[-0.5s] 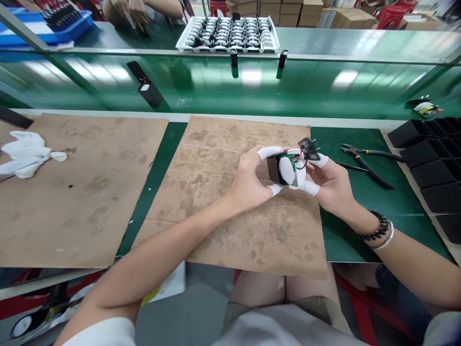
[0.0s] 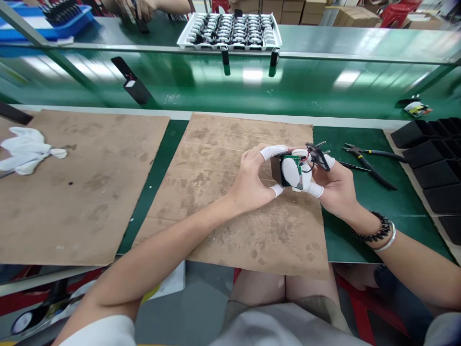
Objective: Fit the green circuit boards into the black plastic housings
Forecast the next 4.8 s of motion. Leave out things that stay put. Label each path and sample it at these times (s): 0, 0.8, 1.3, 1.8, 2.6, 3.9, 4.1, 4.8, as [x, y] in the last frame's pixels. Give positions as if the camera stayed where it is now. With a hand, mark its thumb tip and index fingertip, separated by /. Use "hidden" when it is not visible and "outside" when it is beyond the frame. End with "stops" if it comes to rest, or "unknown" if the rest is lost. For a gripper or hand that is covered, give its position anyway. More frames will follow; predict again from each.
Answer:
black plastic housing: [279, 170] [282, 170] [281, 171] [286, 183] [279, 169] [286, 160] [280, 167] [280, 170]
green circuit board with white pad and black cap: [292, 171] [302, 170] [300, 171] [300, 181] [291, 162] [294, 152] [286, 162] hidden
left hand: [279, 181]/[289, 152] [281, 182]/[290, 154] [279, 182]/[288, 154] [280, 198]/[291, 172] [275, 175]/[279, 150] [246, 152]/[251, 137] [247, 153]/[251, 138] [270, 154]/[279, 146]
right hand: [292, 191]/[292, 160] [292, 196]/[290, 161] [288, 192]/[289, 161] [302, 169]/[300, 148] [291, 170]/[292, 160] [283, 174]/[282, 165] [280, 175]/[280, 165] [277, 175]/[280, 168]

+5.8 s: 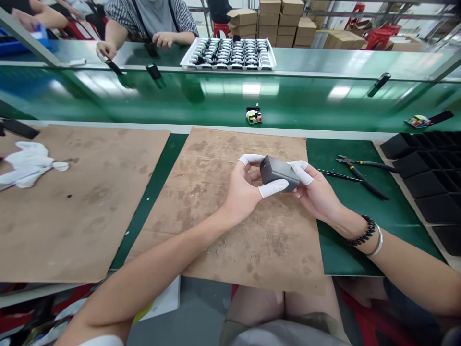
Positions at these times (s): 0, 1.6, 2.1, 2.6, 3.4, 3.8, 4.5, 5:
black plastic housing: [279, 174] [243, 106] stops
green circuit board with white pad and black cap: [254, 116] hidden [241, 147] stops
row of black plastic housings: hidden hidden hidden hidden [445, 226] [445, 226] [446, 226] [293, 151]
left hand: [292, 183]/[265, 162] [259, 180]/[265, 174] [269, 181]/[280, 184] [268, 183]/[278, 185] [268, 186]/[273, 185] [280, 197]/[290, 195] [449, 253]/outside [255, 176]/[270, 156]

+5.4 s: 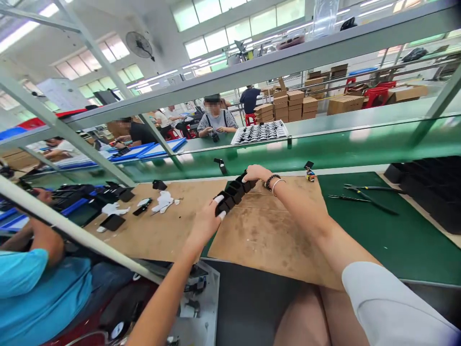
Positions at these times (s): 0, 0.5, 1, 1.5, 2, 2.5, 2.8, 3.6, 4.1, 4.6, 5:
green circuit board with white pad and black cap: [310, 175] [308, 177] [305, 179] [302, 192] [310, 185] [307, 197] [307, 198] [309, 199] stops
black plastic housing: hidden [219, 226] [286, 206] [295, 194] [300, 204] stops
left hand: [222, 211]/[224, 197] [228, 230]/[212, 221] [292, 213]/[282, 198] [296, 204]/[292, 185] [302, 214]/[300, 194] [303, 214]/[302, 192] [302, 216]/[303, 193] [302, 216]/[302, 194] [301, 217]/[304, 193] stops
right hand: [244, 182]/[249, 178] [274, 161]/[275, 159] [307, 178]/[305, 176] [307, 196]/[301, 192] [311, 190]/[310, 182] [308, 212]/[310, 194] [308, 213]/[309, 192] [305, 213]/[306, 194] [307, 215]/[309, 197] [314, 214]/[311, 198] [310, 217]/[309, 199]

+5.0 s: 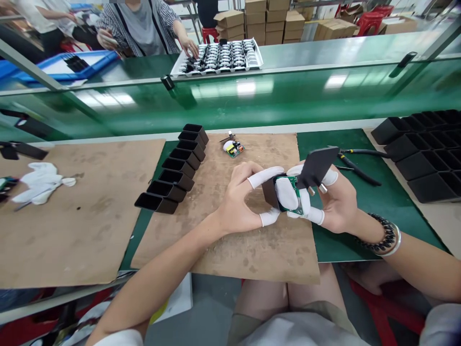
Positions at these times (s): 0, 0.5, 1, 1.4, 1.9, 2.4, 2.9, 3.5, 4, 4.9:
green circuit board with white pad and black cap: [288, 194] [288, 199] [277, 193] [276, 197] [279, 178] [281, 165] [275, 171] [273, 171] hidden hidden
black plastic housing: [272, 192] [275, 197] [275, 207] [273, 213] [269, 186] [276, 173] [271, 177] [270, 179] [274, 170] [265, 186]
left hand: [273, 203]/[285, 170] [282, 213]/[286, 176] [277, 221]/[282, 193] [271, 225]/[282, 194] [271, 193]/[272, 165] [263, 181]/[264, 157] [245, 163]/[250, 152] [279, 195]/[271, 166] [280, 187]/[266, 154] [283, 195]/[275, 181]
right hand: [288, 213]/[289, 182] [293, 214]/[285, 187] [291, 204]/[287, 152] [297, 189]/[297, 173] [283, 177]/[285, 176] [280, 174]/[280, 165] [276, 180]/[274, 175] [275, 183]/[275, 166] [281, 167]/[276, 166] [273, 186]/[266, 182]

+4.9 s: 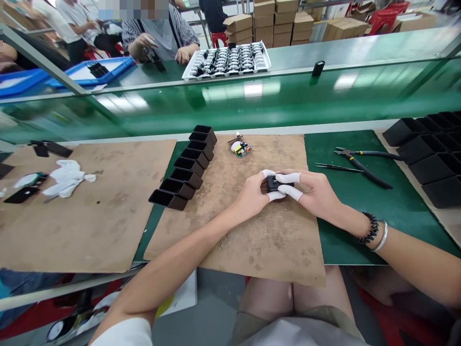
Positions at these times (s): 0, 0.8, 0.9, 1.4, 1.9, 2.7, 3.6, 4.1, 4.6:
black plastic housing: [272, 185] [283, 171] [282, 177] [286, 172] [282, 174] [272, 178] [316, 94] [278, 95] [278, 95]
green circuit board with white pad and black cap: hidden hidden outside outside outside outside outside [421, 87] [368, 85]
left hand: [289, 195]/[281, 181] [260, 162]/[259, 152] [255, 159]/[254, 150] [265, 168]/[262, 159] [288, 189]/[274, 159] [278, 182]/[276, 164] [249, 165]/[248, 149] [252, 166]/[252, 154] [248, 164]/[248, 150]
right hand: [280, 186]/[273, 182] [286, 183]/[282, 177] [286, 182]/[283, 178] [287, 179]/[281, 173] [283, 171]/[285, 172] [282, 172]/[287, 175] [295, 110]/[302, 97] unknown

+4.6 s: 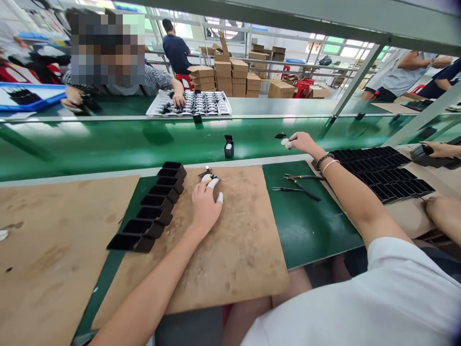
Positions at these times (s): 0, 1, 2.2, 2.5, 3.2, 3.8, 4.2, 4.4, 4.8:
green circuit board with white pad and black cap: [210, 180] [230, 197] [233, 196] [233, 196] [233, 196] hidden hidden hidden hidden
green circuit board with white pad and black cap: [287, 143] [280, 200] [274, 185] [259, 189] [259, 187] [254, 201] stops
black plastic housing: hidden hidden [241, 199] [246, 206] [254, 214] [242, 202] stops
left hand: [218, 192]/[218, 180] [225, 204]/[226, 182] [248, 211]/[238, 186] [254, 218]/[245, 194] [257, 230]/[250, 205] [251, 212]/[245, 190] [250, 211]/[248, 190] [251, 212]/[248, 191] [254, 213]/[250, 192]
right hand: [283, 143]/[285, 140] [269, 178]/[264, 171] [267, 177]/[261, 172] [261, 189]/[258, 182] [260, 189]/[259, 182] [252, 213]/[254, 192] [251, 217]/[256, 199] [251, 217]/[255, 200] [252, 217]/[255, 203]

